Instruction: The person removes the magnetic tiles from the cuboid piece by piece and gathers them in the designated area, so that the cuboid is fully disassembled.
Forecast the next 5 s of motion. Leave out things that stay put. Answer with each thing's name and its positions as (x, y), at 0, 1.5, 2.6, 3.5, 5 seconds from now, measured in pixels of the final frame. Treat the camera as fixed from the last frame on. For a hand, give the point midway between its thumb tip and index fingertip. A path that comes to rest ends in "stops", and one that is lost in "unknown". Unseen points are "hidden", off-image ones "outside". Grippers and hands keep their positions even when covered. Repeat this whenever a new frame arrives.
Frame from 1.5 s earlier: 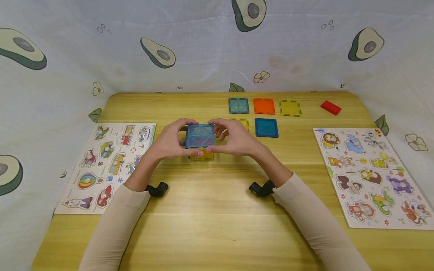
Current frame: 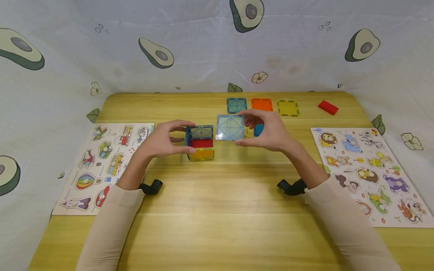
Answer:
light blue square magnetic tile: (231, 127) (295, 129) stops
right hand: (246, 129) (310, 130) (291, 123) (237, 138) (212, 146)

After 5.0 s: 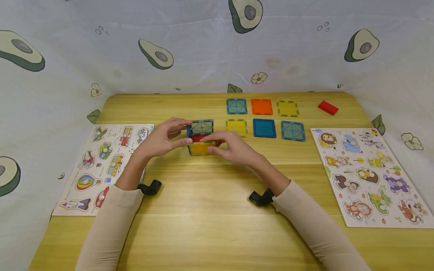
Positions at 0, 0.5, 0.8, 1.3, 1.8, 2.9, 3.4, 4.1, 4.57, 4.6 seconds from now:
yellow square magnetic tile: (201, 149) (204, 149) (212, 147) (230, 147) (237, 150) (237, 154) stops
left hand: (198, 132) (199, 133) (200, 136) (199, 135) (197, 136) (198, 136) (198, 136) (199, 138) stops
right hand: (212, 146) (217, 146) (227, 143) (242, 142) (249, 147) (250, 154) (247, 144) (233, 128) (225, 126) (225, 126)

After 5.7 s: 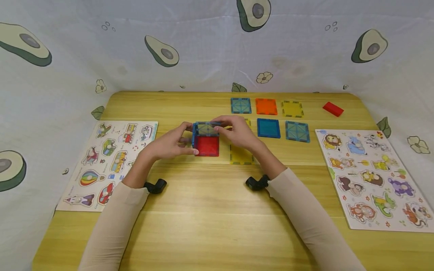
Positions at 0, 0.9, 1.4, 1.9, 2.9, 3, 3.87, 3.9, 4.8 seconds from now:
light blue square magnetic tile: (207, 129) (233, 129) (255, 134) (273, 142) (275, 150) (275, 151) (275, 155) stops
right hand: (220, 126) (248, 124) (271, 128) (289, 134) (287, 151) (287, 152) (286, 147) (286, 146) (247, 138)

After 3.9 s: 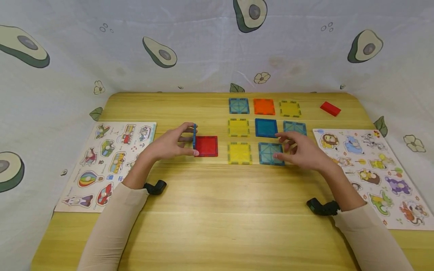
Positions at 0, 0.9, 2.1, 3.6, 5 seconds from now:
red square magnetic tile: (207, 146) (207, 146) (206, 145) (216, 141) (285, 145)
right hand: (283, 146) (245, 138) (215, 144) (222, 143) (292, 147)

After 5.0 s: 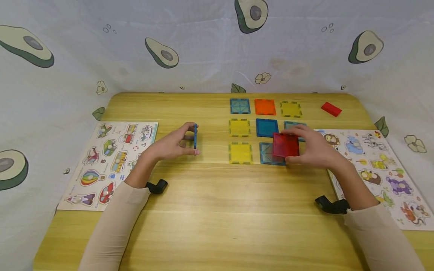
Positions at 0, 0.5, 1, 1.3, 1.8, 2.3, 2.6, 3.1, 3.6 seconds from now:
red square magnetic tile: (285, 145) (297, 148) (302, 153) stops
dark blue square magnetic tile: (195, 138) (195, 138) (195, 138) (196, 139) (202, 144) (227, 164) (235, 177) (240, 187) (245, 185)
left hand: (206, 138) (206, 138) (206, 138) (206, 139) (215, 145) (239, 167) (248, 179) (253, 189) (258, 188)
right hand: (293, 147) (303, 149) (310, 154) (308, 157) stops

